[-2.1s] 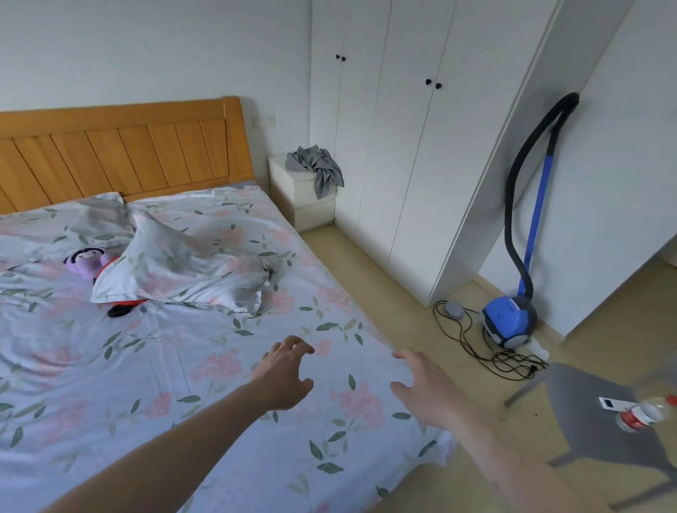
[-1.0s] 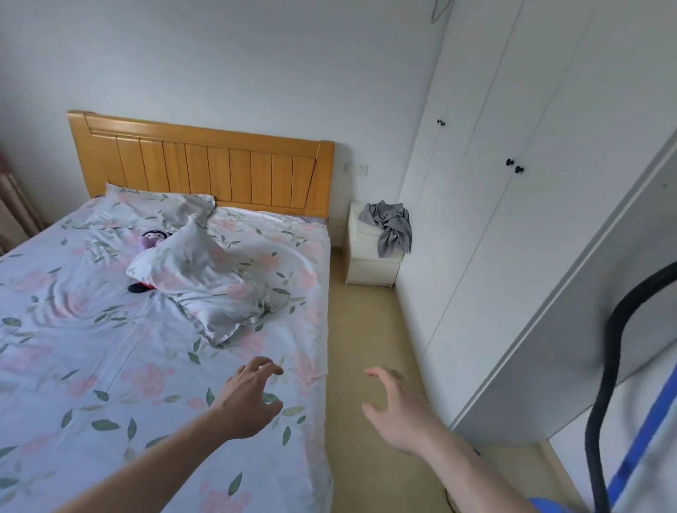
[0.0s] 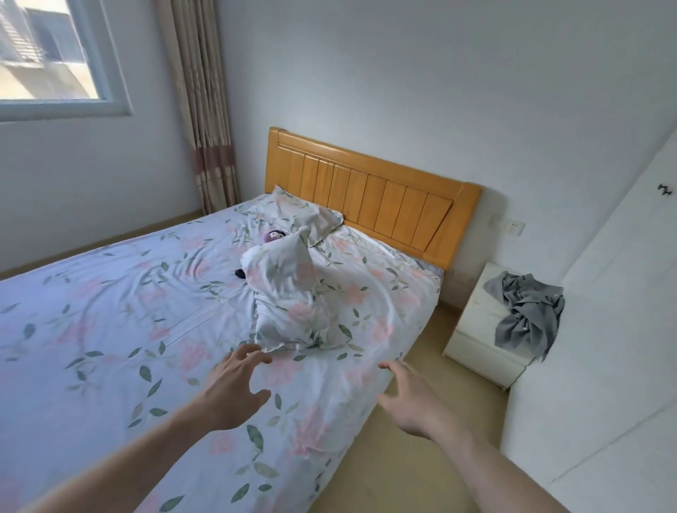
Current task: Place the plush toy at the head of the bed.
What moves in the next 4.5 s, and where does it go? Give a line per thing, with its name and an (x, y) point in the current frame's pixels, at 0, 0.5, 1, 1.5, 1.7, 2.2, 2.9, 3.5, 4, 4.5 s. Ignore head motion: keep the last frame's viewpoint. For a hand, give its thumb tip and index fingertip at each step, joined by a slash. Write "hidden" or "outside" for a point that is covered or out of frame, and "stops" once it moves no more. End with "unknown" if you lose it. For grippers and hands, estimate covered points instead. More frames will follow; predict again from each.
floral pillow: (284, 291) (284, 291) (284, 291) (284, 291) (284, 291) (284, 291) (281, 291) (292, 289) (342, 262) (373, 261)
left hand: (271, 388)/(271, 358) (298, 326)/(291, 310) (344, 285)/(335, 277) (332, 291)/(319, 289) (323, 284)/(308, 285) (309, 277)/(295, 282) (271, 300)/(258, 310) (292, 270)/(289, 278) (337, 236)/(335, 237) (361, 235)/(358, 231)
right hand: (379, 387)/(378, 357) (388, 312)/(382, 294) (411, 271)/(405, 262) (392, 254)/(382, 248) (377, 250)/(367, 245) (352, 242)/(344, 239) (304, 291)/(312, 286) (312, 275)/(315, 277) (361, 237)/(359, 234) (378, 221)/(379, 226)

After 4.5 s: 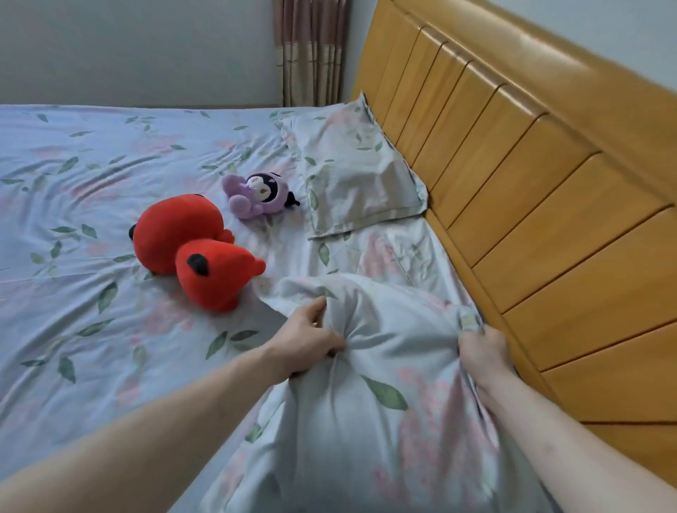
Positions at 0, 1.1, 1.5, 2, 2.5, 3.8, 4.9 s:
floral pillow: (386, 402) (381, 269) stops
red plush dog: (196, 252) (196, 252) (196, 252) (206, 261) (259, 341) (432, 403) (587, 411)
left hand: (339, 347)/(351, 315) (198, 394)/(180, 345) (195, 395)/(180, 343) (193, 394)/(179, 343) (190, 393)/(177, 343) (411, 375)/(400, 355) (513, 388)/(546, 366)
right hand: (466, 313)/(457, 331) (281, 407)/(301, 366) (242, 299)/(272, 290) (206, 287)/(233, 279) (290, 337)/(298, 341) (415, 456)/(439, 430) (555, 439)/(604, 458)

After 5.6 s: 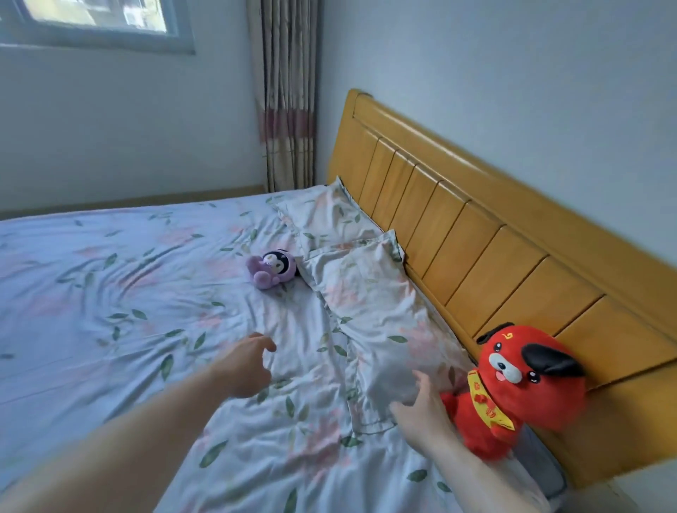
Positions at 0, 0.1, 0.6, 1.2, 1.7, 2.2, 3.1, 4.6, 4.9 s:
left hand: (267, 367)/(278, 344) (208, 373)/(224, 345) outside unknown
right hand: (394, 401)/(416, 369) (360, 404)/(382, 364) (191, 472)/(223, 399) unknown

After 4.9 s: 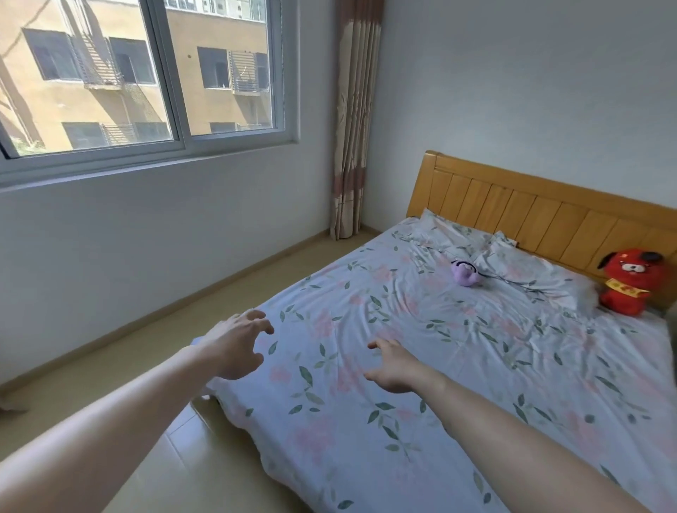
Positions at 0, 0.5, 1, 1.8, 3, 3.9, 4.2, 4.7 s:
left hand: (260, 352)/(274, 329) (204, 290)/(212, 277) (188, 267)/(197, 256) (129, 221)/(146, 212) (192, 176)/(205, 174) (281, 165)/(293, 164) (306, 163)/(317, 162) (334, 167)/(344, 168)
right hand: (365, 369)/(369, 341) (276, 294)/(282, 282) (243, 271)/(250, 263) (192, 242)/(209, 235) (212, 193)/(228, 192) (292, 176)/(306, 176) (313, 174)/(325, 175) (339, 175)/(350, 177)

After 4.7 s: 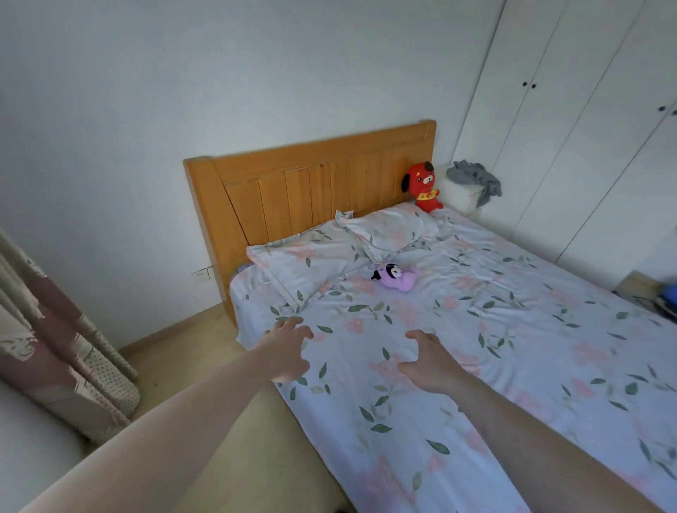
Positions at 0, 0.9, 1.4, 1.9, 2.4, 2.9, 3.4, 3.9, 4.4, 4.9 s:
purple plush toy: (395, 277) (395, 277) (395, 277) (399, 278) (368, 285) (292, 276) (247, 247) (243, 262) (232, 263) (250, 261)
left hand: (302, 363)/(313, 336) (327, 283)/(332, 276) (335, 298)/(335, 287) (340, 315)/(338, 294) (345, 291)/(343, 291) (291, 267)/(283, 265) (251, 244)/(235, 239) (247, 280)/(234, 281) (241, 260)/(229, 269) (241, 270)/(236, 268)
right hand: (402, 365)/(408, 337) (379, 286)/(383, 277) (381, 288)/(389, 277) (400, 286)/(407, 280) (365, 289)/(369, 289) (304, 290)/(305, 283) (294, 282)/(301, 270) (294, 287)/(300, 274) (300, 295)/(311, 283) (299, 288)/(310, 278)

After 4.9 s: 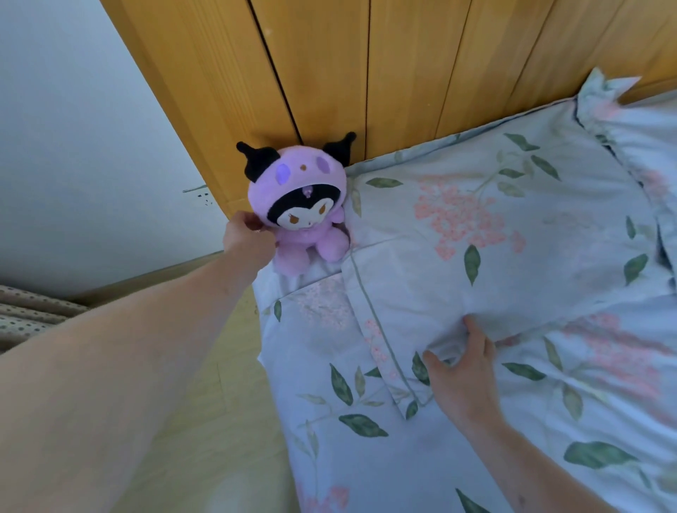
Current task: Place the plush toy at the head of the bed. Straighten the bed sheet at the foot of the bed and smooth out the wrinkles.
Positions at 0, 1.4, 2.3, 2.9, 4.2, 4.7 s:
purple plush toy: (301, 206) (301, 221) stops
floral bed sheet: (582, 407) (582, 407) (582, 407) outside outside outside
left hand: (272, 234)/(262, 223) (297, 355)/(284, 348) outside outside outside outside
right hand: (428, 350)/(469, 316) (469, 485)/(492, 450) outside outside unknown

